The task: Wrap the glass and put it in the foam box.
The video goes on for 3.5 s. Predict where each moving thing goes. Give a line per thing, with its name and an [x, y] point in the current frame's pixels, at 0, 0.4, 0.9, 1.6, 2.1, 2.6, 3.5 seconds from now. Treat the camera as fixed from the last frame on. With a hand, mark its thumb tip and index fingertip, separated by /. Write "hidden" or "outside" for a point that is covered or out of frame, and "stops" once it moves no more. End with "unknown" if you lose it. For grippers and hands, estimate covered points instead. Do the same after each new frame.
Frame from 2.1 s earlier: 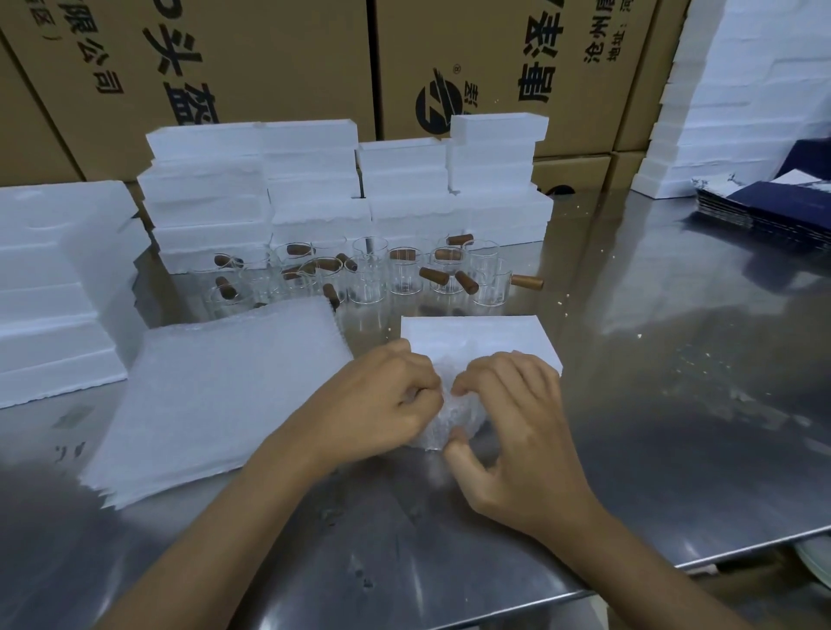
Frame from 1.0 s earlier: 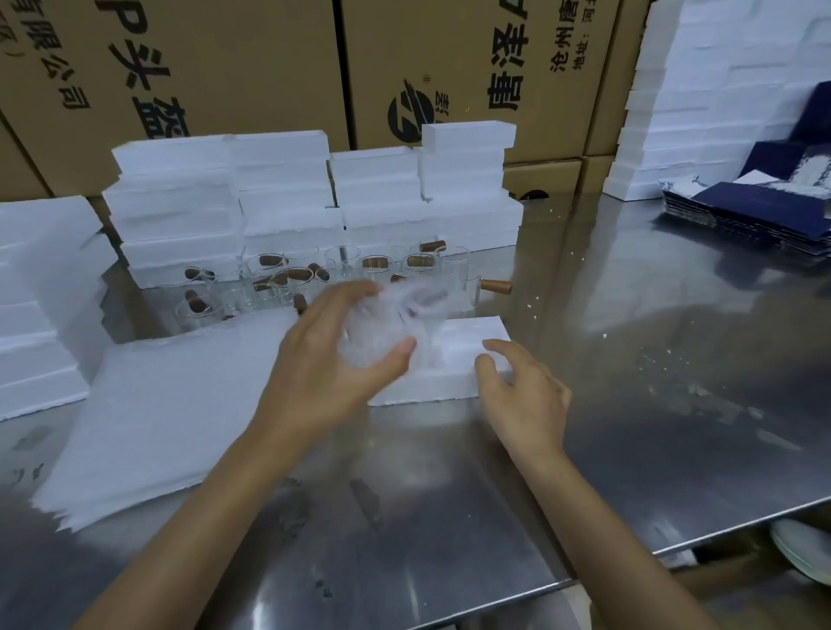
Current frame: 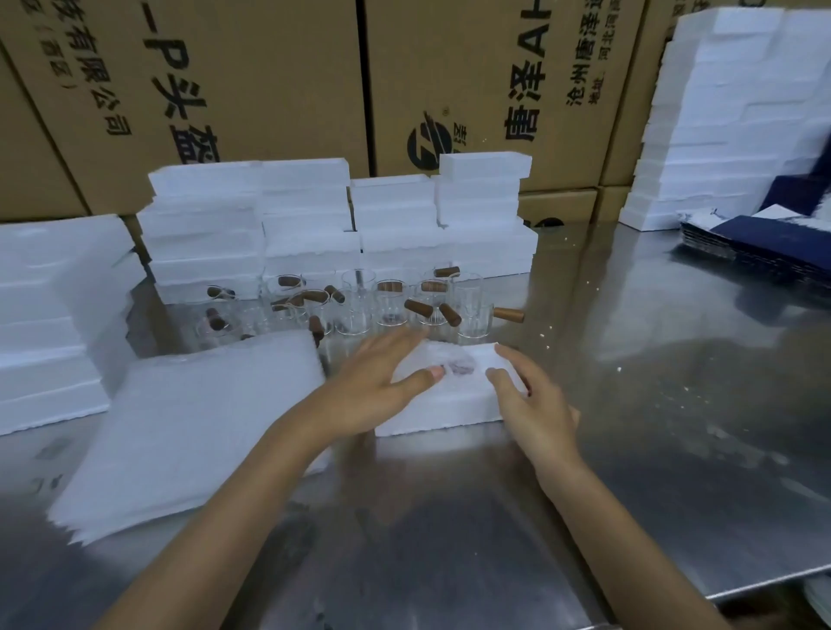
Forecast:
white foam box lid: [405, 243] [405, 243] [414, 243] [424, 224] [451, 332] [457, 340] [458, 358]
left hand: [436, 367]/[434, 324] [390, 263]/[393, 249] [388, 258]/[384, 238] [392, 225]/[383, 217] [399, 355]/[392, 340] [433, 311]/[428, 305] [477, 353]/[486, 321]
right hand: [494, 368]/[487, 349] [552, 319]/[544, 315] [546, 318]/[538, 315] [545, 318]/[536, 317] [555, 325]/[545, 323] [557, 331]/[547, 332] [519, 327]/[502, 331]

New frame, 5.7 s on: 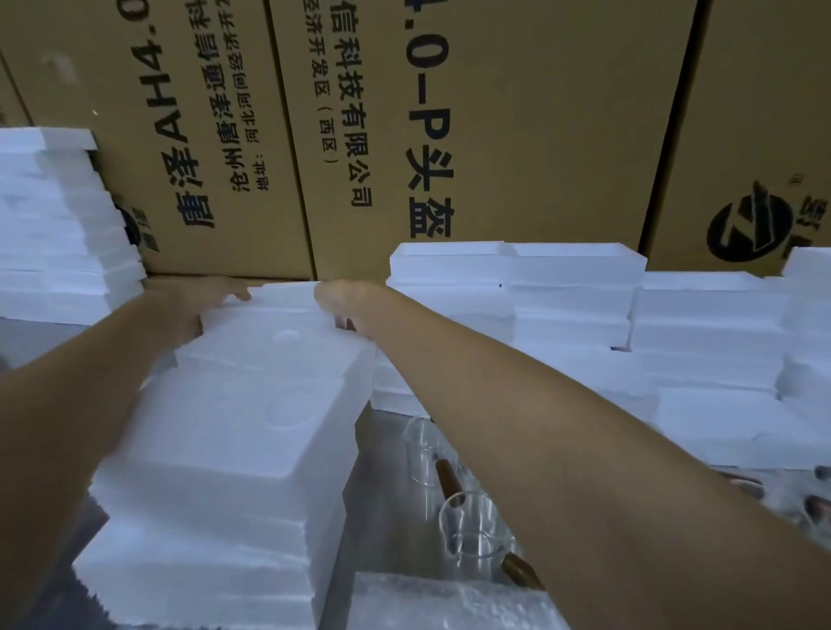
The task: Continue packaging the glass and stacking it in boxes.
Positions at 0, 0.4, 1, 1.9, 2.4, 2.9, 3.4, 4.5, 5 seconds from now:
white foam box base: [448, 309] [448, 309] [451, 325] outside hidden hidden hidden hidden hidden
glass cup with wooden handle: outside outside outside outside outside outside outside [703, 596] [791, 597]
bubble wrap bag: [448, 604] [448, 604] [448, 604] [448, 604] [448, 604] outside outside [560, 478] [675, 469]

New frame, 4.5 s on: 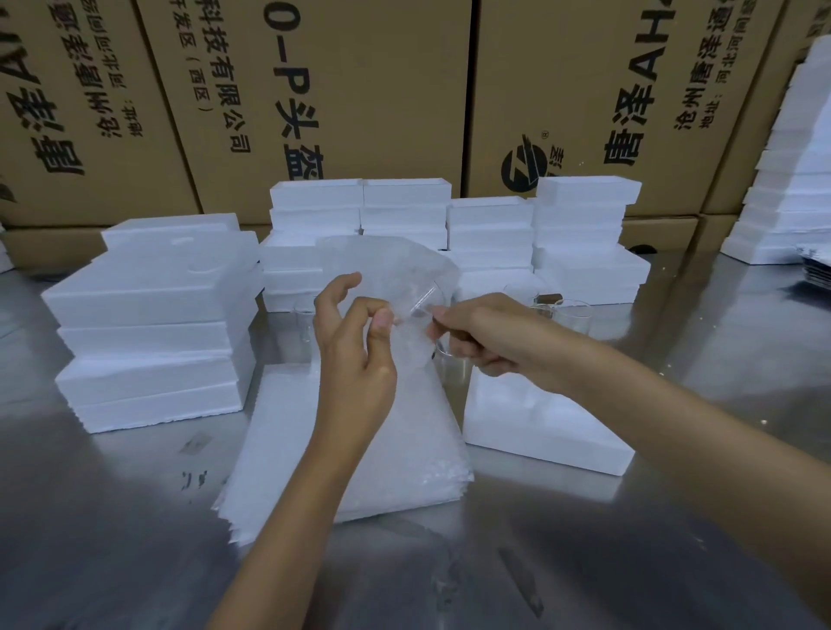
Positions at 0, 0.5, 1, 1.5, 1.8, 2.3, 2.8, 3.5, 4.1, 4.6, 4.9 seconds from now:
glass cup with wooden handle: [413, 296] [447, 292] [458, 339] [464, 362] [432, 343] [546, 384] [589, 486] [572, 495] [570, 512] [570, 363] [529, 384]
bubble wrap bag: [387, 305] [446, 289] [458, 339] [489, 356] [450, 311] [583, 343] [606, 439] [564, 486] [565, 507] [564, 361] [528, 379]
left hand: [384, 310]/[401, 320] [445, 340]/[458, 353] [414, 301]/[391, 269] [465, 343]/[422, 302] [414, 318]/[408, 291] [531, 391]/[499, 366] [612, 476]/[600, 442] [574, 474]/[574, 477] [604, 538]/[575, 497] [569, 395]/[559, 322] [525, 396]/[521, 345]
right hand: [433, 311]/[434, 345] [469, 322]/[448, 310] [470, 342]/[436, 346] [495, 423]/[494, 401] [564, 393]/[565, 335] [583, 394]/[572, 376] [622, 469]/[634, 489] [587, 481]/[580, 493] [612, 493]/[587, 489] [622, 386]/[610, 358] [577, 398]/[562, 376]

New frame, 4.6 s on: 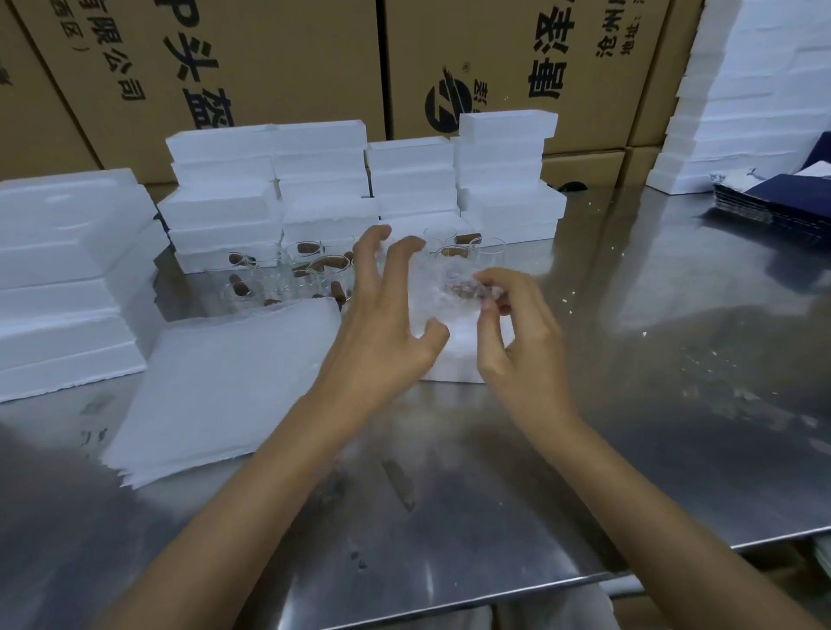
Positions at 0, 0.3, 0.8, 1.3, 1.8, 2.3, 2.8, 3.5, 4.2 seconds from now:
glass cup with wooden handle: [441, 288] [428, 317] [432, 309] [422, 312] [422, 312] [422, 312] hidden hidden hidden
bubble wrap bag: [439, 288] [428, 313] [429, 305] [418, 311] [418, 311] [418, 311] hidden hidden hidden
white foam box lid: [330, 214] [330, 214] [330, 214] [354, 210] [342, 221] [345, 194] [430, 293] [455, 302] [441, 302]
left hand: [442, 319]/[428, 249] [425, 329]/[424, 283] [428, 319]/[418, 276] [352, 213]/[351, 199] [369, 229]/[379, 221] [374, 193]/[389, 188] [518, 315]/[540, 277] [441, 357]/[457, 264] [437, 321]/[393, 266]
right hand: [492, 307]/[481, 282] [471, 325]/[456, 307] [478, 288]/[465, 302] [527, 270]/[506, 276] [529, 264]/[507, 277] [530, 263]/[507, 275] [554, 283]/[534, 284] [544, 280]/[525, 286] [491, 289]/[474, 290]

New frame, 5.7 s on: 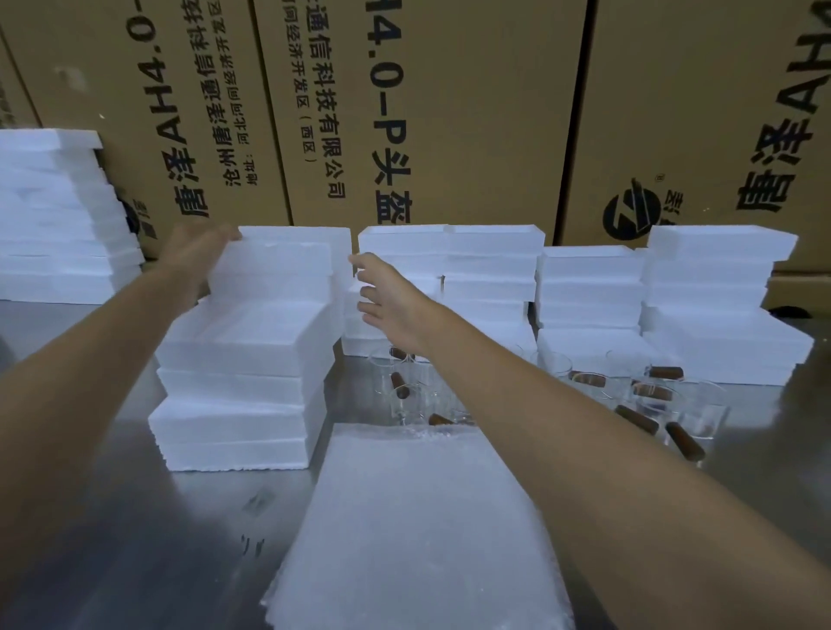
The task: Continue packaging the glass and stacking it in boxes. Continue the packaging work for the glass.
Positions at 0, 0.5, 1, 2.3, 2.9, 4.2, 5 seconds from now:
white foam box base: [495, 239] [495, 239] [500, 240] [811, 596] outside stops
glass cup with wooden handle: [653, 416] [653, 416] [653, 416] [653, 416] [663, 414] [573, 419] [591, 420]
bubble wrap bag: [415, 526] [415, 526] [415, 526] [415, 526] [426, 537] [492, 423] [568, 393]
left hand: [240, 229]/[225, 225] [341, 198]/[321, 176] [498, 266]/[484, 226] [708, 578]/[727, 538] [519, 500]/[477, 492] [476, 388]/[497, 399] [570, 432]/[593, 442]
right hand: [347, 261]/[356, 277] [562, 307]/[550, 326] [599, 431]/[595, 386] [822, 489]/[800, 474] [692, 427]/[707, 451] [623, 449]/[605, 459] [639, 444]/[610, 462]

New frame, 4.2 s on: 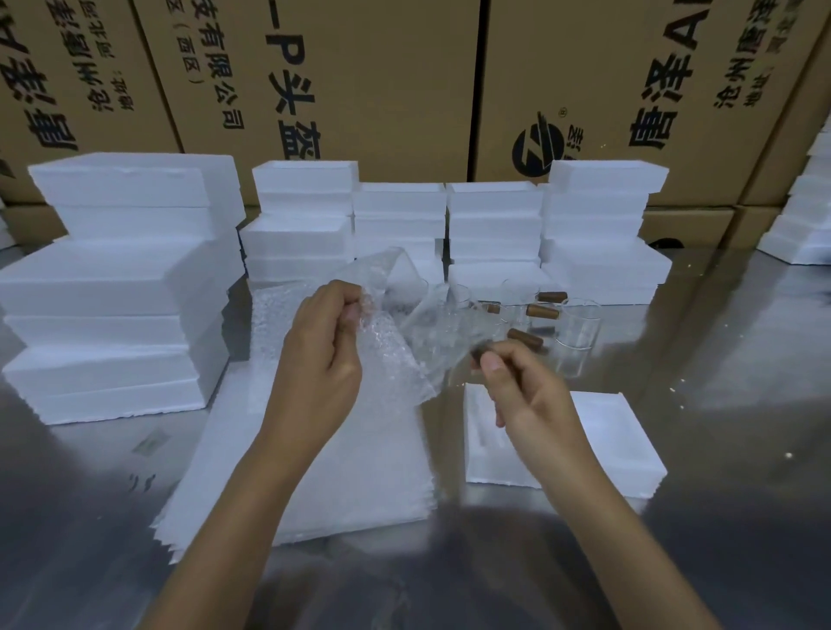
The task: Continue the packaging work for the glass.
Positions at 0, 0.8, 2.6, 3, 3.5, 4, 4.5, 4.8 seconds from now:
glass cup with wooden handle: [448, 335] [476, 336] [441, 376] [416, 345] [525, 451] [535, 536] [511, 530] [511, 537]
bubble wrap bag: [357, 338] [412, 301] [469, 380] [440, 291] [526, 379] [524, 441] [486, 476] [491, 489]
left hand: [350, 310]/[369, 319] [431, 342]/[450, 348] [437, 323]/[435, 309] [371, 285]/[408, 274] [534, 476]/[517, 370] [549, 489]/[555, 420] [482, 460]/[505, 438] [486, 460]/[491, 491]
right hand: [483, 355]/[467, 365] [501, 351]/[475, 369] unknown

